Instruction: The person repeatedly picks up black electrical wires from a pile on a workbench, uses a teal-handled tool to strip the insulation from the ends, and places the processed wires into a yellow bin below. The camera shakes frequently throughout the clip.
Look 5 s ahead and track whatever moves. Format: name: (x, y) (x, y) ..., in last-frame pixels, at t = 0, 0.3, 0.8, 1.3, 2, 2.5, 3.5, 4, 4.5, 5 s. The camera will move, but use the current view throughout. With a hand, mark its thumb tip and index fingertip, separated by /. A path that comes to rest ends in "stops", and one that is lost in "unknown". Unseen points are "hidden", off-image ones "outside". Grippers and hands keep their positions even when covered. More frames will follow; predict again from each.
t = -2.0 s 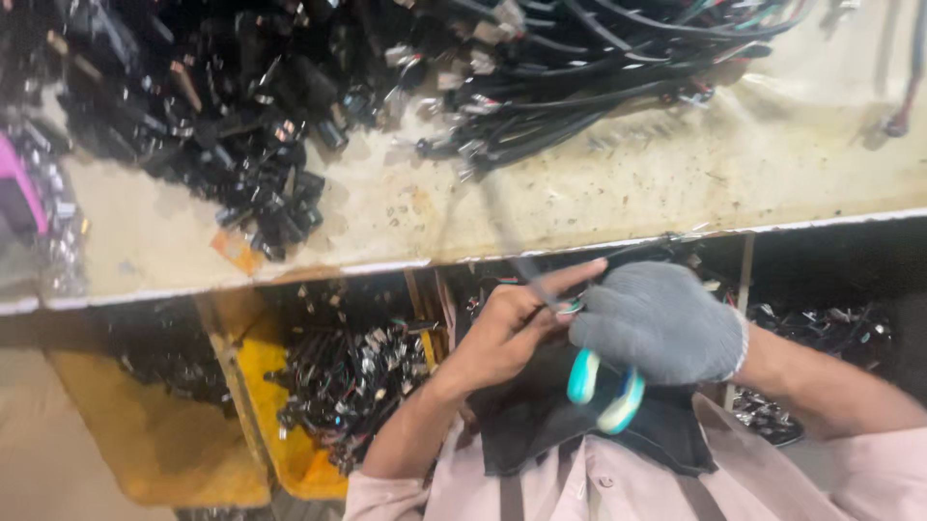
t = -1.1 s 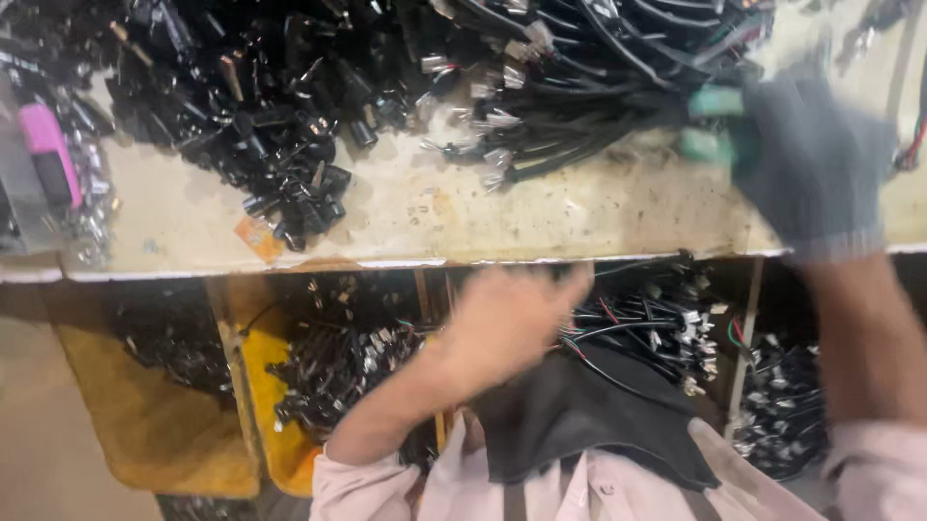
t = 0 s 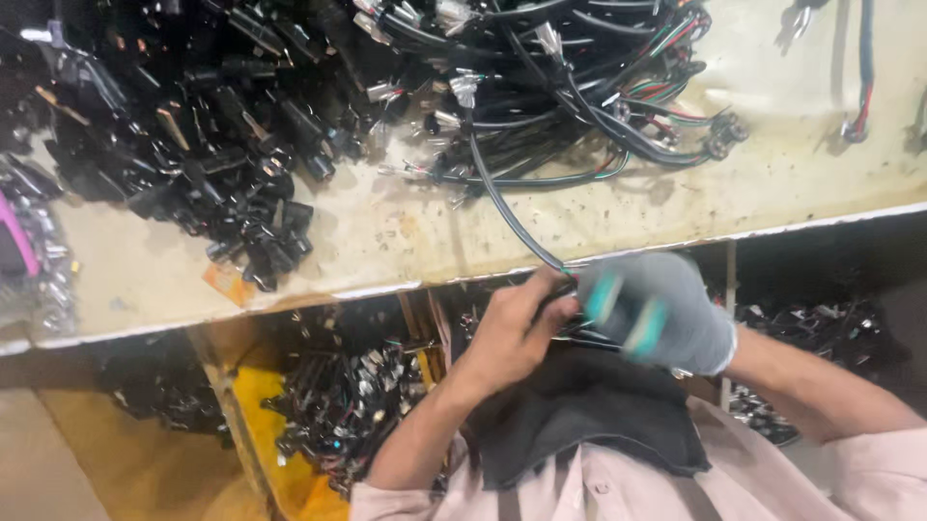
teal-handled pliers: (623, 311) (780, 295) (638, 196) (642, 216) (598, 240) (572, 404) (590, 149) (648, 184) (677, 235) (616, 242)
black cable with colored leads: (501, 205) (497, 226) hidden hidden hidden hidden hidden hidden hidden hidden
black cable with colored leads: hidden hidden (525, 184) (545, 197) (511, 205) (448, 294) hidden hidden hidden hidden
black cable with colored leads: hidden hidden hidden hidden hidden hidden hidden (547, 194) (569, 192) (559, 163)
black plastic socket: (558, 292) (566, 309) hidden hidden hidden hidden hidden hidden hidden hidden
black plastic socket: hidden hidden hidden (275, 140) (556, 334) hidden hidden hidden hidden hidden
black plastic socket: hidden hidden hidden hidden hidden hidden hidden hidden (317, 183) (525, 283)
left hand: (571, 299)/(572, 273) (573, 325)/(570, 298) (561, 356)/(571, 288) (317, 154)/(305, 126) (573, 349)/(576, 320) (544, 286)/(559, 301) (536, 322)/(526, 305) (338, 193)/(342, 157) (349, 192)/(329, 165) (534, 298)/(540, 266)
right hand: (600, 305)/(593, 292) (658, 283)/(666, 300) (606, 190)/(604, 169) (674, 227)/(623, 177) (619, 245)/(610, 213) (580, 352)/(570, 343) (589, 147)/(613, 100) (628, 172)/(624, 139) (696, 230)/(669, 199) (628, 241)/(631, 216)

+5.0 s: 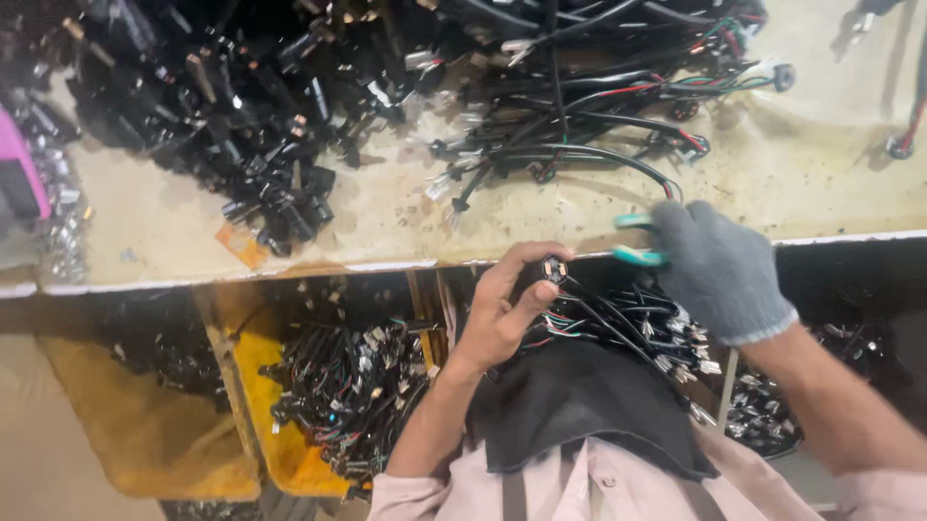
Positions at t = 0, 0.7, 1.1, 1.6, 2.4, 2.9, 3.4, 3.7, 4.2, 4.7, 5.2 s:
teal-handled pliers: (640, 240) (814, 318) (571, 144) (581, 244) (618, 238) (614, 326) (806, 328) (618, 151) (645, 221) (739, 169) (633, 257)
black cable with colored leads: (591, 153) (510, 269) hidden hidden hidden hidden hidden hidden hidden hidden hidden
black cable with colored leads: (556, 72) (552, 68) (551, 66) (572, 124) (582, 147) (533, 190) (538, 197) hidden hidden hidden hidden
black cable with colored leads: hidden hidden hidden hidden hidden hidden hidden hidden (549, 221) (587, 183) (478, 236)
black plastic socket: (547, 272) (582, 315) hidden hidden hidden hidden hidden hidden hidden hidden hidden
black plastic socket: hidden hidden hidden (424, 194) (560, 270) (557, 288) (576, 309) hidden hidden hidden hidden
black plastic socket: hidden hidden hidden hidden hidden hidden hidden hidden hidden (490, 258) (564, 296)
left hand: (556, 288)/(564, 257) (585, 321)/(583, 294) (538, 338)/(545, 292) (440, 215)/(442, 176) (571, 281)/(578, 247) (575, 291)/(586, 279) (585, 320)/(585, 295) (647, 404)/(661, 341) (341, 107)/(348, 71) (533, 260)/(509, 217) (577, 312)/(579, 272)
right hand: (653, 240)/(660, 215) (682, 309)/(661, 289) (546, 156)/(578, 141) (611, 228)/(615, 205) (635, 253)/(642, 210) (601, 329)/(588, 277) (671, 312)/(662, 274) (590, 147)/(605, 104) (667, 218)/(655, 184) (673, 203)/(680, 154) (595, 291)/(588, 282)

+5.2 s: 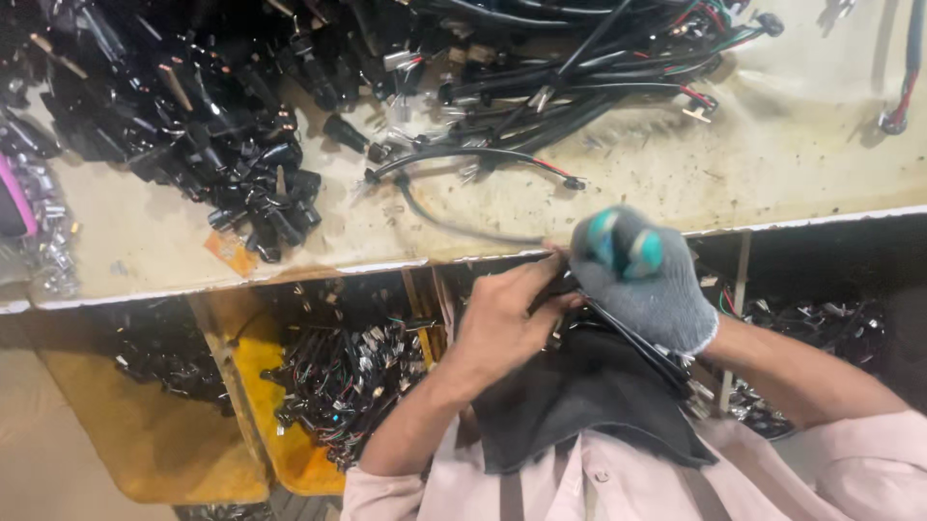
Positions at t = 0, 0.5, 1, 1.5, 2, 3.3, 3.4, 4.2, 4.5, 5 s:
teal-handled pliers: (623, 243) (662, 266) (779, 242) (575, 229) (689, 172) (710, 135) (801, 128) (617, 176) (700, 158) (718, 176)
black cable with colored leads: (466, 230) (474, 235) (476, 258) hidden hidden hidden hidden hidden hidden hidden
black cable with colored leads: (478, 152) (478, 152) (478, 152) (495, 154) (509, 189) (518, 243) (546, 221) hidden hidden hidden
black plastic socket: (556, 287) (562, 285) (561, 306) hidden hidden hidden hidden hidden hidden hidden
black plastic socket: hidden hidden hidden hidden (527, 273) (580, 314) hidden hidden hidden hidden
black plastic socket: hidden hidden hidden hidden hidden hidden hidden hidden (367, 195) (330, 217)
left hand: (570, 301)/(570, 261) (578, 301)/(584, 268) (571, 328)/(572, 294) (457, 253)/(455, 233) (528, 269)/(540, 235) (596, 322)/(574, 277) (563, 309)/(578, 257) (407, 169)/(365, 131) (386, 205)/(377, 173) (327, 229)/(301, 209)
right hand: (586, 280)/(579, 270) (597, 285)/(605, 280) (654, 280)/(651, 263) (591, 213)/(587, 190) (613, 225)/(607, 202) (689, 211)/(692, 210) (684, 132)/(700, 109) (667, 150)/(653, 97) (717, 173)/(715, 131) (731, 182)/(746, 146)

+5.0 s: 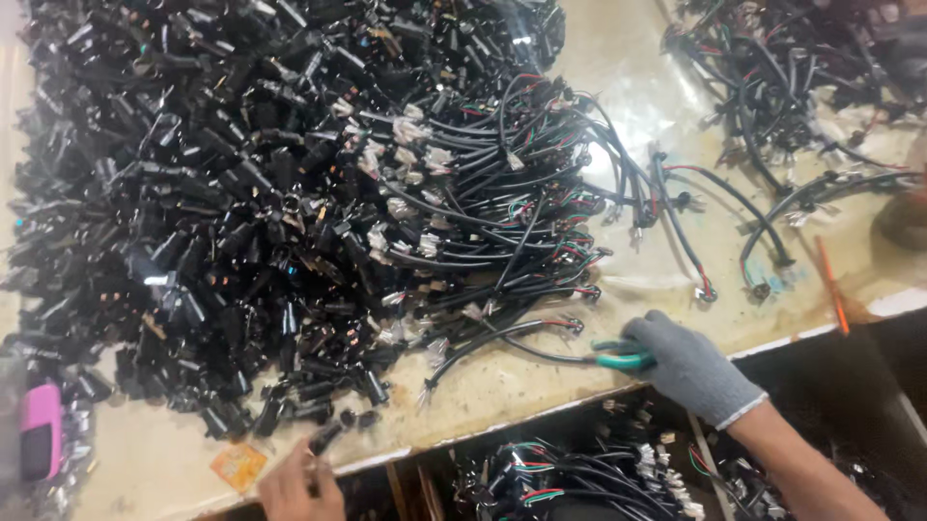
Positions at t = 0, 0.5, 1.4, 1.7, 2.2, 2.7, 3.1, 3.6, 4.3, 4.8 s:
teal-handled pliers: (623, 355) (576, 381) (618, 349) (523, 325) (573, 366) (580, 491) (669, 410) (501, 235) (585, 353) (555, 415)
black cable with colored leads: (536, 350) (523, 345) (489, 386) hidden hidden hidden hidden hidden hidden hidden
black cable with colored leads: hidden hidden hidden hidden (504, 357) (475, 407) (477, 435) hidden hidden hidden
black plastic socket: (327, 436) (506, 439) (530, 455) hidden hidden hidden hidden hidden hidden hidden
black plastic socket: hidden hidden hidden hidden (342, 395) (529, 462) (547, 480) hidden hidden hidden
left hand: (324, 447)/(303, 431) (502, 438)/(514, 416) (553, 472)/(544, 434) (524, 513)/(516, 458) (373, 402)/(351, 391) (542, 465)/(543, 434) (567, 488)/(553, 450) (461, 483)/(459, 435) (335, 435)/(327, 407) (421, 446)/(443, 428)
right hand: (634, 358)/(631, 332) (588, 380)/(580, 360) (554, 409)/(556, 405) (533, 336)/(527, 310) (576, 367)/(561, 329) (562, 465)/(548, 457) (612, 412)/(617, 429) (523, 245)/(501, 226) (602, 350)/(584, 325) (573, 398)/(555, 371)

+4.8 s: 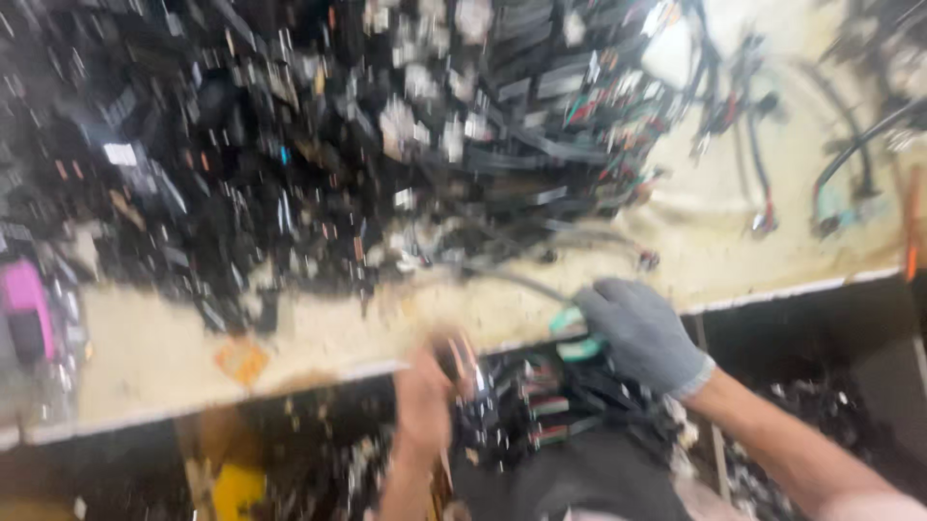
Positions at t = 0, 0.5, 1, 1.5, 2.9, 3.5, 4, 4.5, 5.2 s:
teal-handled pliers: (575, 333) (565, 314) (595, 386) (554, 362) (550, 263) (550, 282) (553, 423) (588, 381) (760, 350)
black cable with colored leads: (514, 279) (480, 298) (468, 317) (468, 292) hidden hidden hidden hidden hidden
black cable with colored leads: (473, 213) (473, 213) (473, 213) (473, 213) (468, 209) (489, 222) (496, 287) (506, 272) (508, 298)
black plastic socket: (453, 359) (501, 359) (521, 361) hidden hidden hidden hidden hidden hidden
black plastic socket: hidden hidden hidden hidden hidden (449, 303) (522, 357) (533, 364) (557, 379)
left hand: (431, 352)/(453, 335) (528, 373)/(528, 367) (514, 363)/(523, 339) (532, 357)/(538, 343) (510, 424)/(506, 370) (445, 290)/(446, 265) (523, 372)/(533, 343) (535, 369)/(545, 355) (548, 382)/(558, 361)
right hand: (596, 317)/(582, 288) (600, 319)/(573, 296) (557, 388)/(556, 359) (557, 360)/(555, 341) (578, 270)/(555, 234) (567, 278)/(561, 261) (558, 382)/(554, 367) (569, 380)/(557, 363) (653, 376)/(660, 363)

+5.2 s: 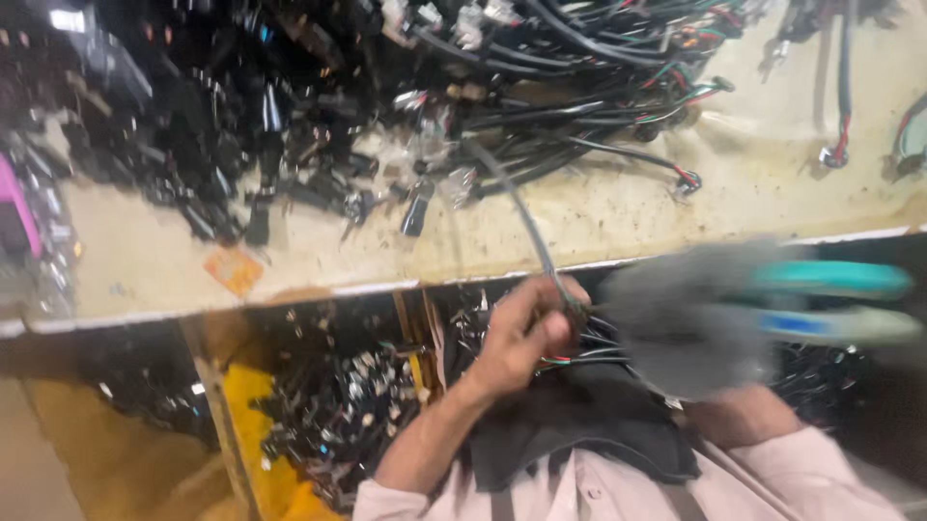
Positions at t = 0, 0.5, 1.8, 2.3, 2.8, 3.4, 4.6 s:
teal-handled pliers: (818, 300) (644, 192) (701, 213) (567, 136) (569, 204) (693, 224) (702, 215)
black cable with colored leads: hidden (591, 143) (526, 233) hidden hidden hidden hidden
black cable with colored leads: hidden hidden hidden hidden (512, 148) (614, 192) (487, 223)
black plastic socket: (416, 211) (416, 211) (552, 323) hidden hidden hidden hidden
left hand: (558, 315)/(571, 294) (480, 285)/(449, 235) (560, 335)/(553, 296) (531, 354)/(528, 316) (364, 178)/(369, 141) (544, 317)/(549, 308) (553, 313)/(552, 284)
right hand: (682, 319)/(690, 305) (654, 189)/(661, 173) (645, 258)/(654, 257) (599, 129)/(583, 95) (610, 196)/(596, 149) (694, 215)/(695, 192) (632, 264)/(642, 256)

